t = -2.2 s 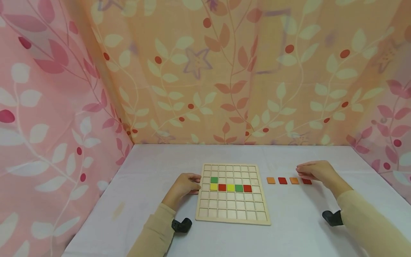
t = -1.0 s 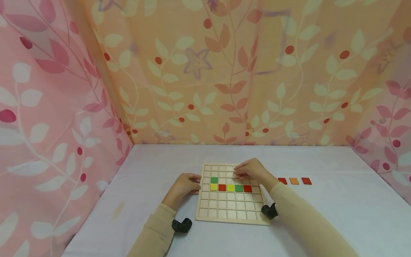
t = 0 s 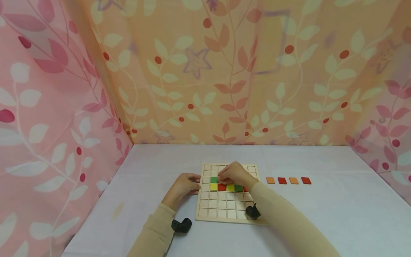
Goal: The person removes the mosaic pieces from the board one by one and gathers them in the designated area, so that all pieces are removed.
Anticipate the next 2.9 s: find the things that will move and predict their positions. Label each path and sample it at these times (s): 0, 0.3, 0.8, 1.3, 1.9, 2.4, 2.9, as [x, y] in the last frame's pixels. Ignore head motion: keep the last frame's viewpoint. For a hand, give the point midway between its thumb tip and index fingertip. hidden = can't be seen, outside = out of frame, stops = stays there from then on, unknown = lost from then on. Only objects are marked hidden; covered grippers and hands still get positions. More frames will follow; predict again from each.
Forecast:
green square tile: [214, 180] [214, 180] [214, 180] [214, 179] [227, 175] [252, 173] [271, 172]
right hand: [217, 178] [216, 179] [215, 179] [214, 178] [228, 173] [254, 170] [273, 170]

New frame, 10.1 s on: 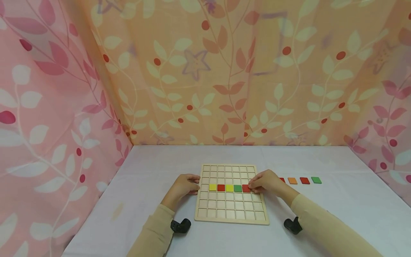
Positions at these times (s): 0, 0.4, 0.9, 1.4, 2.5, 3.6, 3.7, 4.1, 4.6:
red square tile: [246, 188] [246, 188] [260, 187] [272, 190] [273, 192] stops
right hand: [248, 187] [248, 186] [262, 185] [273, 188] [275, 190] [261, 187] [257, 188] [247, 188] [241, 187]

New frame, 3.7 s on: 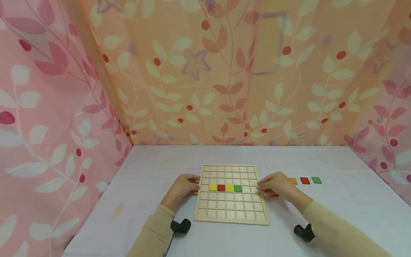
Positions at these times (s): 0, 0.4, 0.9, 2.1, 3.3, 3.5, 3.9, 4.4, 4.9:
green square tile: [238, 188] [238, 188] [238, 188] [237, 188] [262, 187] [270, 188] [282, 190] [286, 191] [287, 192]
right hand: [258, 188] [247, 188] [241, 188] [239, 186] [265, 186] [272, 187] [283, 189] [289, 190] [289, 191]

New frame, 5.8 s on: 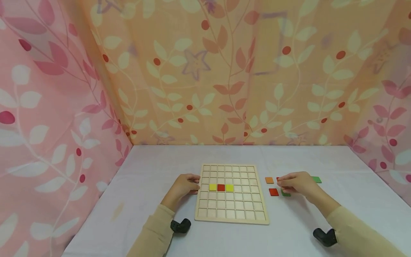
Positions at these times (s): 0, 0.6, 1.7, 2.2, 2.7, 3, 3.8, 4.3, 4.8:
yellow square tile: [229, 188] [229, 188] [229, 188] [229, 188] [229, 188] [229, 187] [246, 184] [266, 184] [283, 186]
right hand: [278, 184] [251, 183] [232, 187] [231, 187] [231, 186] [231, 185] [248, 182] [269, 183] [286, 185]

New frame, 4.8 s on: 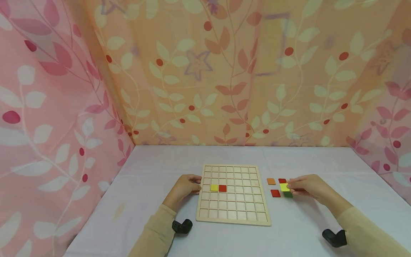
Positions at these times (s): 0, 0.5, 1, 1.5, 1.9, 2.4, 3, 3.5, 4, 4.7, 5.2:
yellow square tile: [284, 187] [297, 191] [300, 193] stops
right hand: [288, 186] [300, 189] [303, 192] [303, 191] [297, 183] [266, 179] [245, 182] [233, 185] [225, 188] stops

